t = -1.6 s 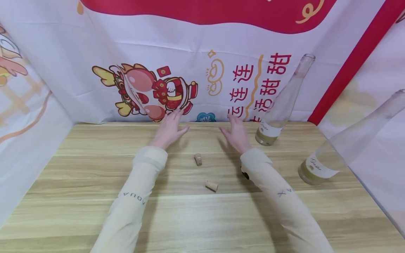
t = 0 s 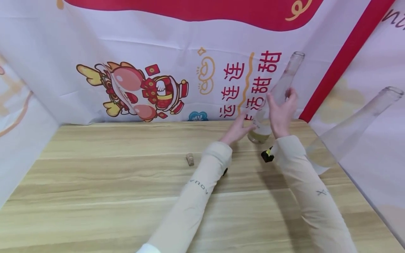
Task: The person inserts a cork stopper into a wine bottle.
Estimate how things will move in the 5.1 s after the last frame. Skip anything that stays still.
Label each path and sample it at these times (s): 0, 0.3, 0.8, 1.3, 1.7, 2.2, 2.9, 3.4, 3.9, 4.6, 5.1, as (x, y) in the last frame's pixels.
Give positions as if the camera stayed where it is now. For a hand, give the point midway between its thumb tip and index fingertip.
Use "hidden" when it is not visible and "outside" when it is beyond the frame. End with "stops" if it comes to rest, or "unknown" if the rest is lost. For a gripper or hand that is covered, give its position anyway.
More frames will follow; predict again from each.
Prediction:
clear glass wine bottle: (273, 103) (274, 103) (276, 106) (272, 110) (269, 120) (257, 146) (248, 161) stops
cork stopper: (204, 187) (204, 187) (204, 187) (204, 187) (204, 187) (204, 187) hidden hidden hidden (211, 177) (220, 150)
left hand: (249, 116) (257, 119) (261, 121) (257, 128) (254, 136) (242, 165) (235, 178) (225, 184) (205, 188) (207, 179) (222, 152)
right hand: (276, 89) (273, 89) (274, 93) (266, 98) (261, 109) (250, 137) (240, 154) stops

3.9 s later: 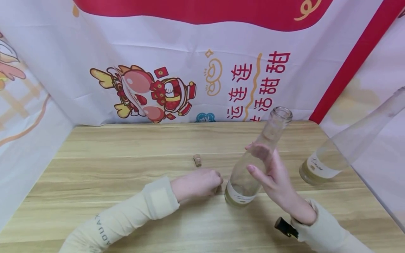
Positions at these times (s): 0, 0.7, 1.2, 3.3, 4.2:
cork stopper: hidden (218, 178) (227, 151) (293, 98) (286, 108)
left hand: (212, 188) (214, 180) (229, 153) (293, 100) (289, 112)

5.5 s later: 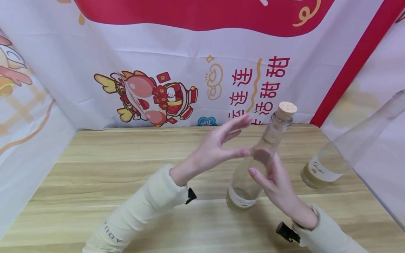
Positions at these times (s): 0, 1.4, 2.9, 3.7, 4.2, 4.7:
clear glass wine bottle: (256, 168) (258, 168) (294, 107) stops
cork stopper: (285, 112) (287, 112) (320, 56) (322, 58) stops
left hand: (246, 134) (244, 188) (271, 133) (272, 138) (294, 150) (317, 162)
right hand: (248, 156) (247, 166) (283, 102) (294, 108) (318, 113) (376, 116)

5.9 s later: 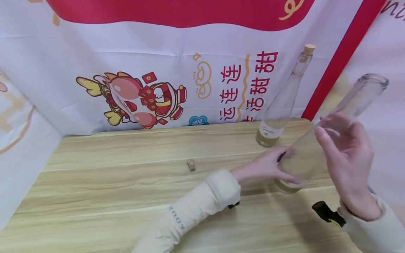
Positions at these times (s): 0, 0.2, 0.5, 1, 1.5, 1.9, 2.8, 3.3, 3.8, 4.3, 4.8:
clear glass wine bottle: (322, 142) (307, 145) (287, 148) (240, 153) (207, 165) (201, 171) stops
cork stopper: (191, 165) (191, 165) (191, 165) (191, 165) (191, 165) (191, 165) (191, 161) (192, 159) (191, 157) (193, 157) (195, 144)
left hand: (295, 165) (281, 168) (260, 173) (225, 179) (203, 187) (200, 189) (192, 173) (191, 158) (191, 161) (192, 158) (197, 144)
right hand: (319, 124) (306, 126) (283, 128) (233, 137) (199, 153) (192, 157) stops

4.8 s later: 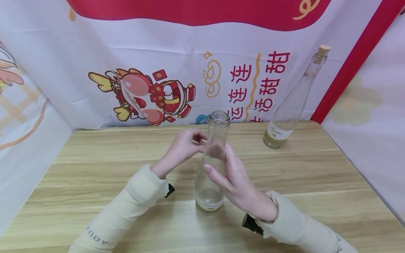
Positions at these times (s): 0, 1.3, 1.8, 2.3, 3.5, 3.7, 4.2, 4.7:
cork stopper: (204, 143) hidden hidden (219, 103) (223, 113) (222, 114) stops

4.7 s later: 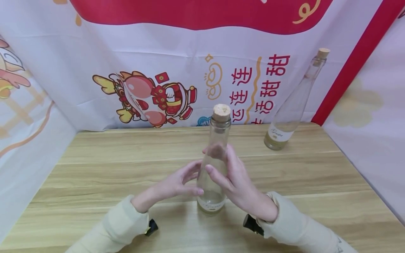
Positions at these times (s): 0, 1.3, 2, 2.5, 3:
clear glass wine bottle: (214, 170) (256, 153) (310, 129) (341, 127) (349, 132)
cork stopper: (221, 115) (285, 90) (366, 63) (404, 64) outside
left hand: (204, 173) (241, 172) (283, 148) (309, 144) (317, 146)
right hand: (205, 155) (247, 136) (308, 112) (340, 108) (350, 111)

